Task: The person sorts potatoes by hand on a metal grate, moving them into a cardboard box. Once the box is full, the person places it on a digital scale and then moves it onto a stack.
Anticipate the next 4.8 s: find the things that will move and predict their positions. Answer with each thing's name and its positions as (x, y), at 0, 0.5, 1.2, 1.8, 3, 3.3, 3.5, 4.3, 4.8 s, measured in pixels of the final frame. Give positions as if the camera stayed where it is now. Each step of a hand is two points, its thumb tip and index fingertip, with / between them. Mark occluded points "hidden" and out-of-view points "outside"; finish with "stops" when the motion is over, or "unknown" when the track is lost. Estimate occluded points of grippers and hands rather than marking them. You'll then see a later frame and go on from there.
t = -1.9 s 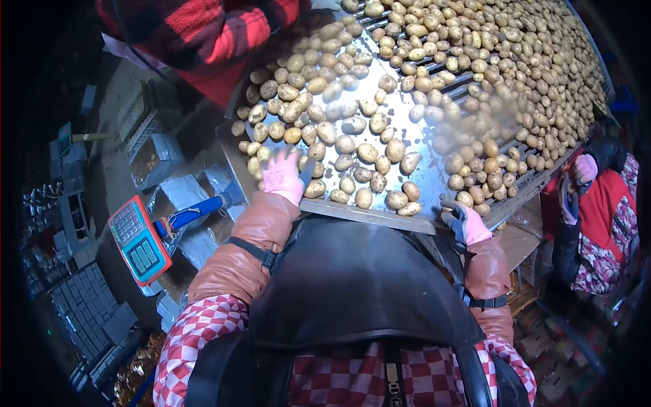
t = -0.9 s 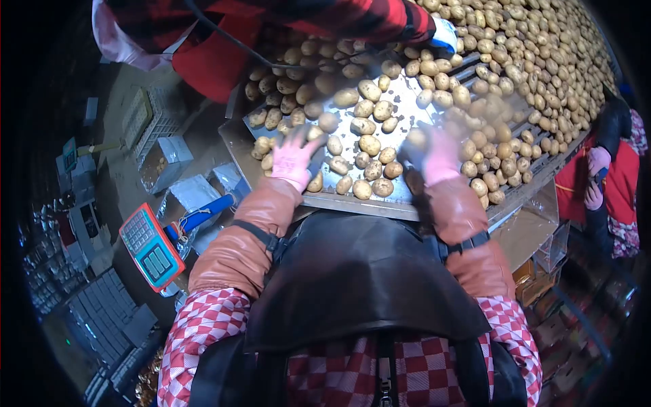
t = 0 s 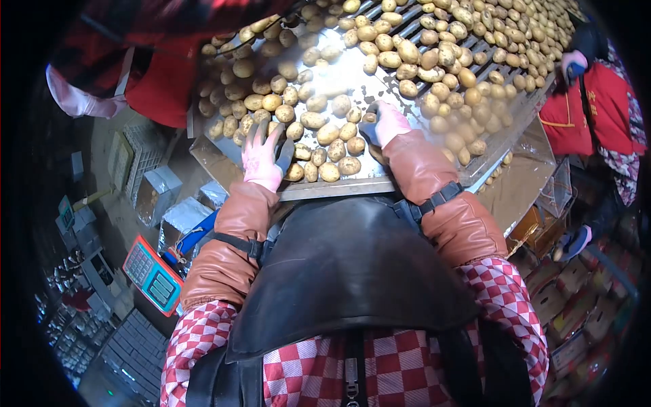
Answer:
oblong yellow potato: (370, 119) (470, 180) hidden hidden hidden hidden hidden hidden hidden
small yellow potato: hidden hidden hidden hidden hidden (383, 113) (374, 117) (498, 206) hidden
left hand: (292, 145)/(286, 127) (363, 138)/(366, 114) (295, 151)/(287, 133) (268, 114)/(258, 101) (324, 68)/(316, 61) (277, 72)/(276, 56) (255, 74)/(251, 63) (311, 111)/(294, 83) (279, 153)/(272, 141)
right hand: (372, 119)/(382, 106) (481, 172)/(474, 166) (430, 153)/(423, 148) (390, 138)/(390, 123) (380, 88)/(370, 90) (369, 93)/(360, 93) (369, 94)/(360, 94) (522, 177)/(504, 159) (387, 81)/(386, 67)

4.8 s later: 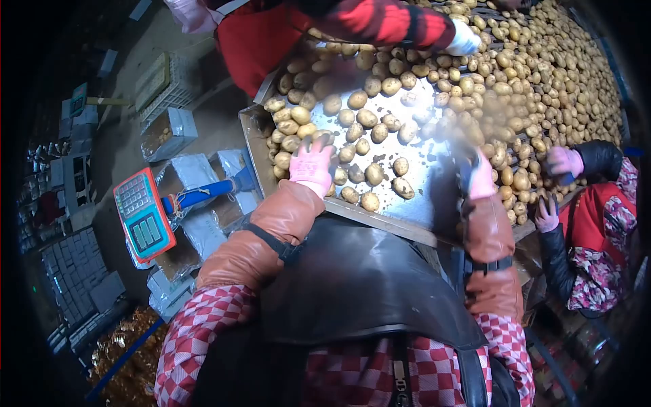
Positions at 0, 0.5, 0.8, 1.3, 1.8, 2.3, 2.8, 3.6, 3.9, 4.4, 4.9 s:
handful of potatoes: hidden hidden hidden (531, 292) (488, 337) hidden hidden hidden hidden hidden hidden
left hand: (341, 163)/(340, 149) (351, 102)/(337, 77) (388, 162)/(382, 131) (410, 155)/(418, 135) (412, 153)/(420, 134) (411, 188)/(420, 160) (348, 175)/(357, 155) (386, 132)/(389, 112) (352, 141)/(357, 127) (344, 150)/(341, 134) (330, 163)/(338, 148)
right hand: (460, 152)/(464, 140) (449, 155)/(454, 144) (488, 151)/(495, 141) (543, 299)/(541, 289) (495, 334)/(497, 333) (497, 268)/(500, 261) (426, 122)/(439, 105) (449, 153)/(460, 136) (447, 162)/(449, 147) (463, 195)/(469, 186) (442, 130)/(458, 112)

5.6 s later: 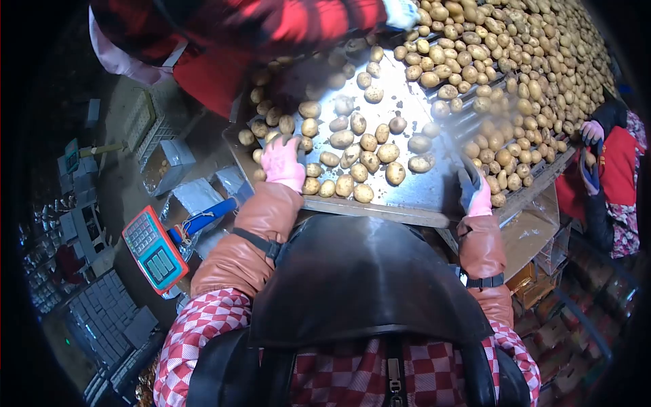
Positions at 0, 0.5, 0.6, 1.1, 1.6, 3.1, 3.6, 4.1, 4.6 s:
left hand: (312, 152)/(315, 137) (360, 153)/(348, 138) (377, 157)/(365, 143) (352, 116)/(339, 101) (319, 156)/(319, 135) (333, 169)/(338, 149) (338, 177)/(343, 155) (367, 155)/(377, 137) (303, 149)/(307, 135)
right hand: (459, 168)/(461, 155) (409, 174)/(405, 162) (414, 172)/(404, 163) (517, 239)/(527, 230) (454, 165)/(453, 151) (394, 147)/(393, 128) (373, 163)/(374, 139) (433, 170)/(443, 154) (428, 178)/(437, 153)

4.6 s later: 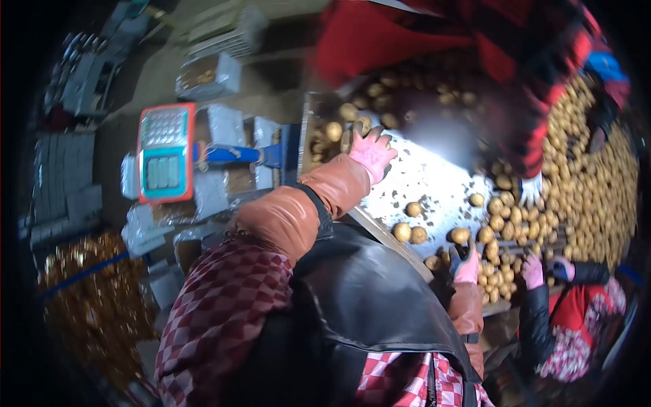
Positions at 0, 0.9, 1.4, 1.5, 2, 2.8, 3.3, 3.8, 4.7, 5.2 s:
open cardboard box with plastic lining: (323, 132) (323, 132) (323, 132) (324, 161) (316, 157) (313, 158) stops
left hand: (386, 164)/(395, 154) (329, 184)/(323, 174) (308, 176)/(300, 169) (304, 173)/(300, 169) (293, 172)/(288, 171) (290, 183)/(286, 183) (285, 181)/(280, 183) (330, 171)/(333, 160) (310, 190)/(309, 180) (307, 149)/(309, 137)
right hand: (455, 249)/(472, 234) (455, 235)/(471, 218) (396, 285)/(396, 266) (382, 273)/(386, 256) (367, 235)/(375, 223) (366, 235)/(372, 223) (358, 221)/(364, 210) (371, 240)/(377, 230) (361, 220)/(366, 213) (355, 253)/(364, 244)

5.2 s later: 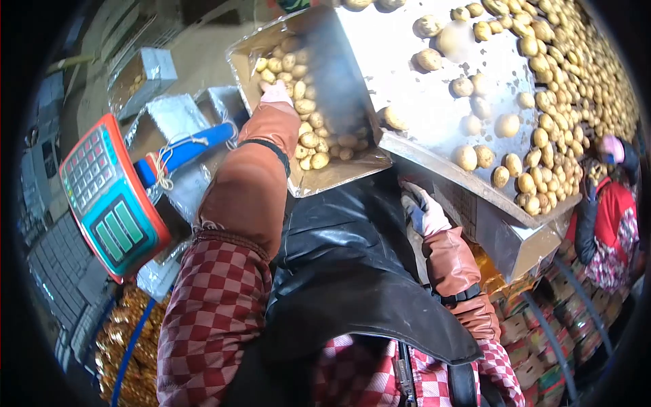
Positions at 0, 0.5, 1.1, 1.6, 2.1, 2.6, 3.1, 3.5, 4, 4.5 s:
pair of pale potatoes: hidden (338, 151) (516, 188) hidden hidden hidden hidden hidden hidden hidden
pink and grey work glove: hidden hidden hidden hidden (507, 208) (504, 229) (551, 225) stops
pink and grey work glove: hidden hidden hidden hidden hidden hidden hidden (465, 159) (475, 148) (482, 148)
left hand: (289, 95)/(284, 80) (338, 154)/(349, 127) (526, 182)/(510, 185) (561, 248)/(550, 249) (541, 218)/(543, 220) (508, 263)/(523, 244) (520, 192)/(495, 172) (526, 181)/(500, 170) (547, 184)/(528, 173) (545, 176)/(528, 166)
right hand: (407, 201)/(411, 185) (411, 211)/(416, 178) (556, 240)/(550, 208) (550, 218)/(545, 205) (543, 190)/(528, 186) (541, 207)/(538, 198) (526, 199)/(518, 175) (547, 196)/(519, 190) (552, 191)/(544, 182) (546, 185)/(533, 177)

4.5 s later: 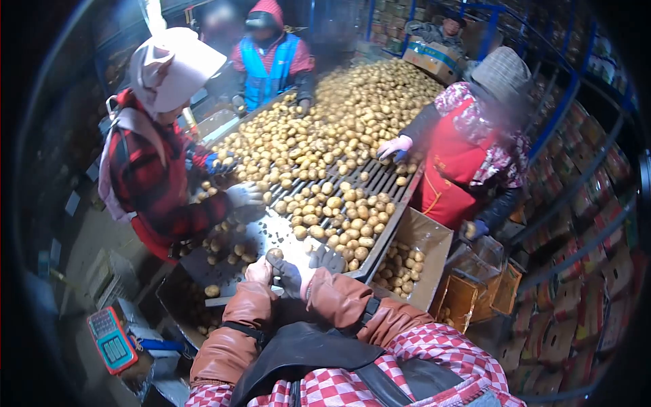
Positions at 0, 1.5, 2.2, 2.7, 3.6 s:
pink and grey work glove: (291, 276) (319, 287) (292, 289) (329, 275) hidden
left hand: (272, 254)/(272, 261) (302, 281)/(298, 276) (271, 273)/(271, 270) (235, 334)/(244, 345) outside
right hand: (271, 258)/(268, 263) (295, 293)/(279, 277) (338, 301)/(325, 296) (354, 239)/(357, 216) (232, 399)/(230, 397)

